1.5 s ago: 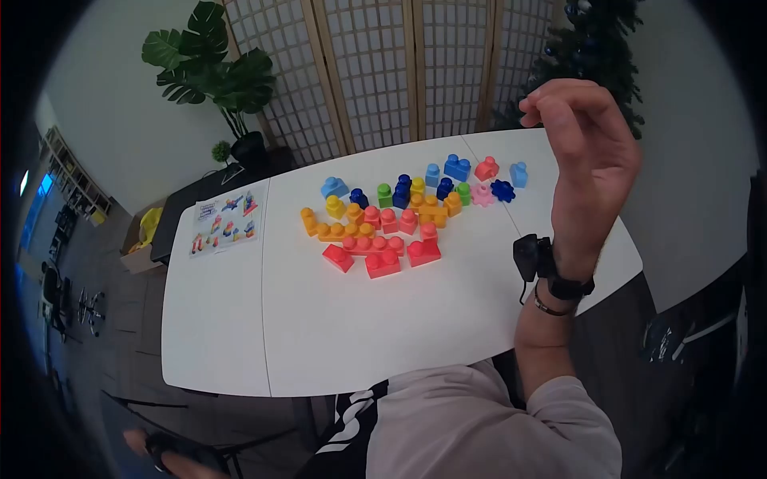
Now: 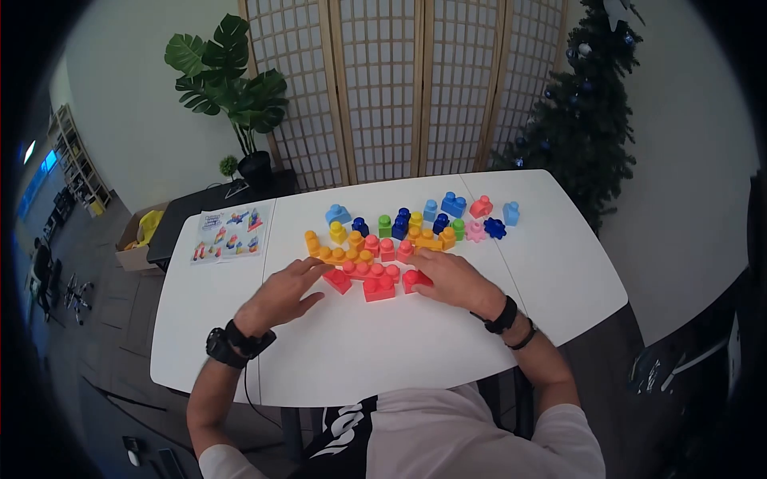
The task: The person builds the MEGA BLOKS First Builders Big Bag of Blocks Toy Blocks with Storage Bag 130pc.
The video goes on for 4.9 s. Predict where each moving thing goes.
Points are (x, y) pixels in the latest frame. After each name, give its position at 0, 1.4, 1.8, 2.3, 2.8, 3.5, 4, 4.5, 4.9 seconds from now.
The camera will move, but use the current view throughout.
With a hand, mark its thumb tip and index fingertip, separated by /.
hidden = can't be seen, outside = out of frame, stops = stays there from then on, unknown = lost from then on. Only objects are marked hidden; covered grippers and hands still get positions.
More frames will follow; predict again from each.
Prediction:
red sloped block: (338, 280) (364, 319) (364, 318) (351, 320) stops
red two-stud block: (379, 289) (390, 317) (388, 315) (382, 321) stops
red sloped block: (415, 281) (418, 310) (415, 310) (408, 315) stops
long pink four-stud block: (370, 271) (370, 271) (370, 271) (372, 272) (375, 269) (386, 310) (386, 311) (384, 304) (388, 304)
left hand: (323, 293)/(329, 269) (376, 329)/(373, 309) (376, 328)/(375, 306) (351, 280)/(349, 257) (346, 277)/(347, 259) (357, 317)/(362, 302) (359, 317)/(362, 300) (368, 314)/(368, 298) (372, 318)/(370, 298)
right hand: (416, 282)/(413, 265) (410, 323)/(407, 304) (409, 322)/(405, 303) (396, 276)/(394, 261) (401, 269)/(395, 252) (416, 308)/(410, 296) (412, 309)/(407, 296) stops

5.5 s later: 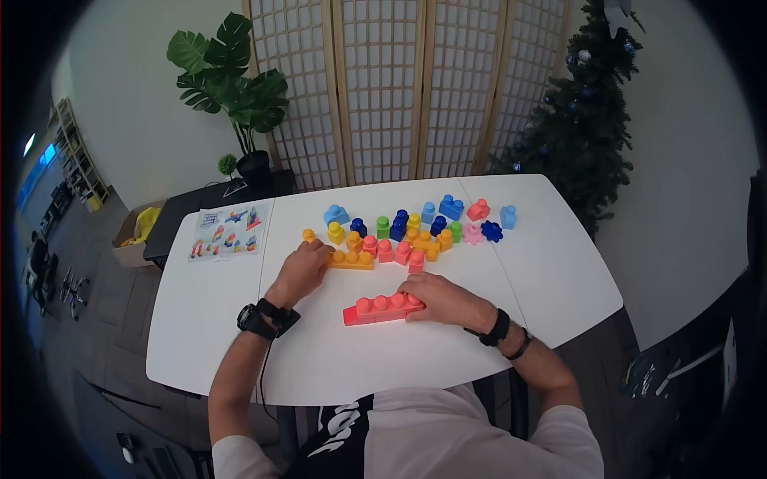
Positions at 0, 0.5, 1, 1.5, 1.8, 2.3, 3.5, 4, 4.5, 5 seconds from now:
long orange four-stud block: (350, 260) (386, 295) (387, 295) (389, 291) stops
pink single-stud block: (369, 245) (369, 245) (369, 245) (369, 245) (369, 245) (366, 246) (362, 278) stops
pink single-stud block: (416, 261) (416, 261) (416, 261) (416, 261) (416, 261) (419, 264) (378, 276) stops
pink single-stud block: (385, 250) (385, 250) (385, 250) (385, 250) (385, 250) (385, 250) (385, 250) (388, 250) (393, 272) (392, 274)
pink single-stud block: (403, 253) (403, 253) (403, 253) (403, 253) (403, 253) (403, 253) (407, 250) (415, 246) (410, 264) (407, 273)
left hand: (327, 264)/(330, 250) (352, 320)/(363, 291) (353, 303)/(352, 260) (363, 295)/(365, 285) (363, 265)/(362, 253) (363, 244)/(362, 233) (374, 241)/(370, 230) (381, 250)/(385, 236) (384, 272)/(391, 260) (380, 277)/(381, 244)
right hand: (410, 317)/(403, 291) (417, 317)/(407, 283) (420, 306)/(414, 267) (416, 283)/(412, 277) (419, 266)/(418, 260) (423, 266)/(425, 250) (409, 245)/(409, 235) (422, 242)/(417, 231) (417, 261)/(414, 249) (415, 272)/(406, 251)

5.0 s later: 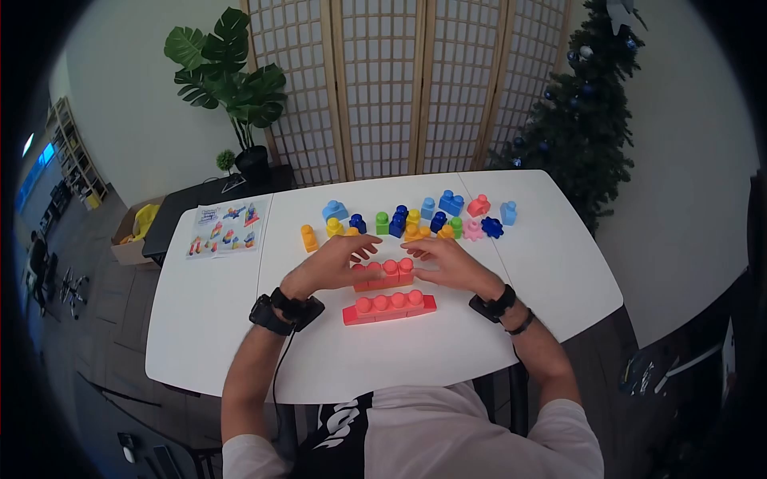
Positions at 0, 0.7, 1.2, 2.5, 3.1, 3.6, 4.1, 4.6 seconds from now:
orange two-stud block: (417, 232) (417, 232) (417, 232) (371, 260) (344, 273) (326, 266) (378, 272) (379, 282)
orange two-stud block: (426, 243) (426, 243) hidden (456, 285) (449, 284) (438, 287) (441, 277) (427, 275)
left hand: (379, 273)/(380, 240) (363, 315)/(356, 273) (340, 240)/(340, 214) (365, 270)/(376, 250) (339, 284)/(345, 260) (320, 275)/(325, 251) (369, 288)/(385, 260) (378, 300)/(385, 268)
right hand: (414, 269)/(405, 248) (412, 308)/(400, 264) (434, 257)/(410, 247) (459, 301)/(453, 272) (455, 298)/(446, 269) (445, 302)/(428, 273) (449, 292)/(434, 261) (433, 291)/(421, 257)

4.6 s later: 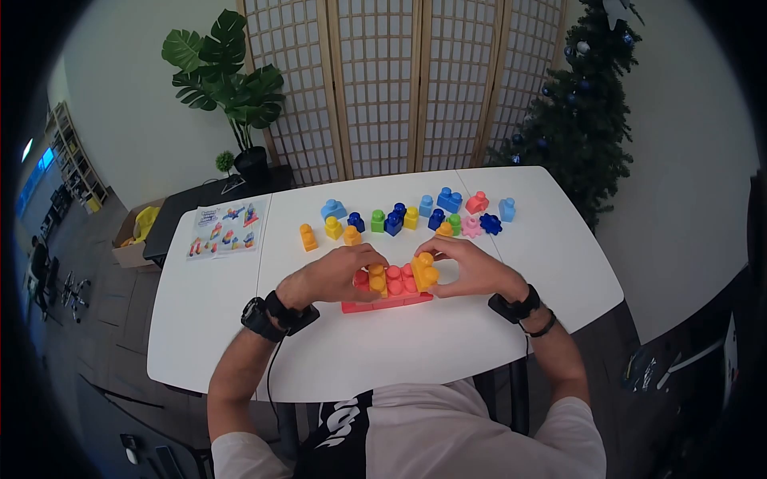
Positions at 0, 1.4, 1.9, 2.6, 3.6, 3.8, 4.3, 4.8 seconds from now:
orange two-stud block: (424, 272) (392, 281) stops
orange single-stud block: (352, 236) (352, 236) (350, 238) (342, 249) (358, 273) stops
orange single-stud block: (445, 230) (445, 230) (442, 233) (436, 250) (410, 265) stops
orange two-stud block: (308, 236) (308, 236) (308, 236) (308, 236) (308, 236) (308, 236) (303, 231) (337, 229)
left hand: (376, 298)/(383, 265) (384, 302)/(382, 257) (349, 242)/(341, 225) (338, 253)/(334, 239) (357, 280)/(358, 261) (356, 283)/(357, 261) (307, 233)/(294, 232) (325, 229)/(325, 217)
right hand: (431, 288)/(418, 254) (394, 301)/(392, 269) (440, 232)/(448, 214) (438, 254)/(437, 238) (416, 271)/(412, 258) stops

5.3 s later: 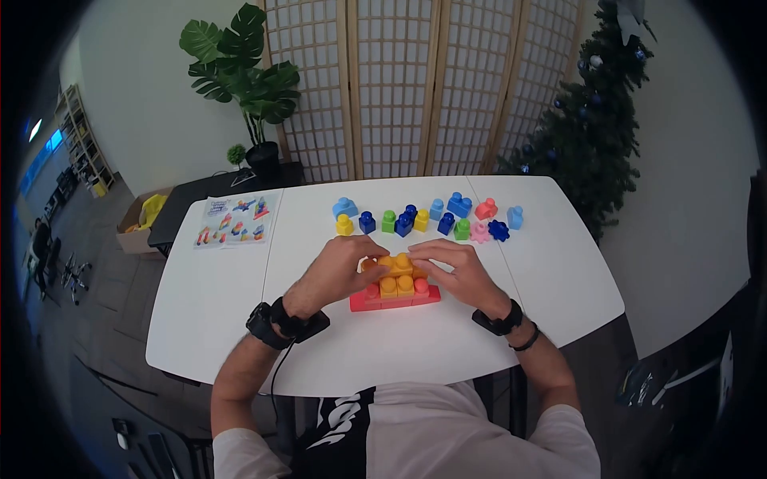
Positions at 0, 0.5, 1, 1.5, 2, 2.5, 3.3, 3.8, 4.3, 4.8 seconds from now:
left hand: (384, 267)/(384, 254) (384, 270)/(383, 255) (385, 292)/(383, 247) (382, 302)/(379, 264) (384, 303)/(382, 261) (383, 301)/(383, 259) (384, 289)/(376, 255) (387, 293)/(390, 246) (387, 299)/(388, 255) (375, 226)/(365, 198)
right hand: (419, 261)/(413, 252) (416, 266)/(409, 257) (405, 291)/(401, 244) (405, 303)/(398, 253) (403, 302)/(399, 257) (404, 299)/(401, 256) (406, 287)/(399, 231) (404, 290)/(398, 234) (404, 297)/(399, 241) (442, 224)/(441, 199)

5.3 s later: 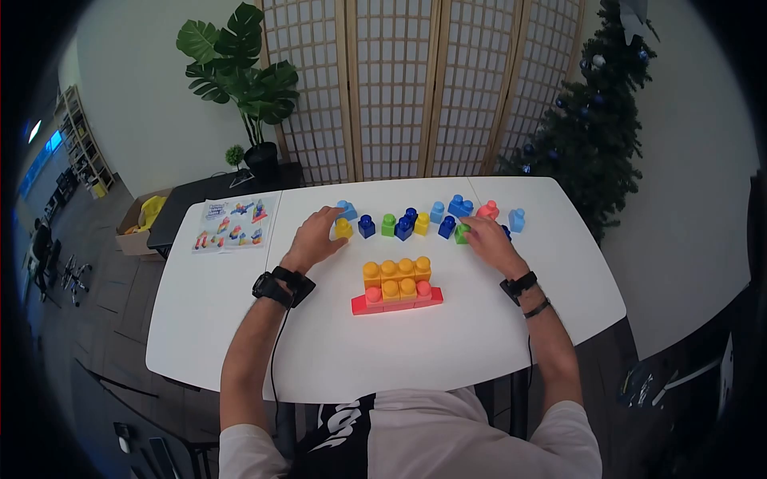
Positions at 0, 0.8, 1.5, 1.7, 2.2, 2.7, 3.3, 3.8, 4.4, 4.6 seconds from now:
yellow single-stud block: (343, 229) (346, 255) (363, 251) (359, 248) (368, 256) (371, 265) stops
yellow single-stud block: (422, 223) (423, 237) (432, 242) (433, 240) (425, 249) (424, 259) stops
dark blue single-stud block: (366, 226) (366, 226) (366, 226) (366, 226) (366, 226) (366, 226) (366, 226) (357, 221) (390, 262) (390, 262)
dark blue single-stud block: (447, 226) (447, 226) (447, 226) (447, 226) (447, 226) (447, 226) (446, 229) (425, 221) (408, 261) (407, 260)
left hand: (343, 235)/(341, 209) (346, 263)/(351, 244) (362, 256)/(372, 226) (358, 252)/(368, 222) (366, 259)/(377, 231) (370, 276)/(381, 247) (364, 224)/(364, 210) (354, 218)/(353, 205) (387, 267)/(389, 248) (387, 266)/(390, 248)
right hand: (467, 232)/(462, 216) (427, 240)/(424, 223) (436, 246)/(433, 222) (437, 245)/(434, 221) (430, 254)/(424, 228) (427, 265)/(417, 242) (441, 226)/(446, 213) (430, 224)/(439, 211) (408, 265)/(415, 254) (407, 265)/(416, 252)

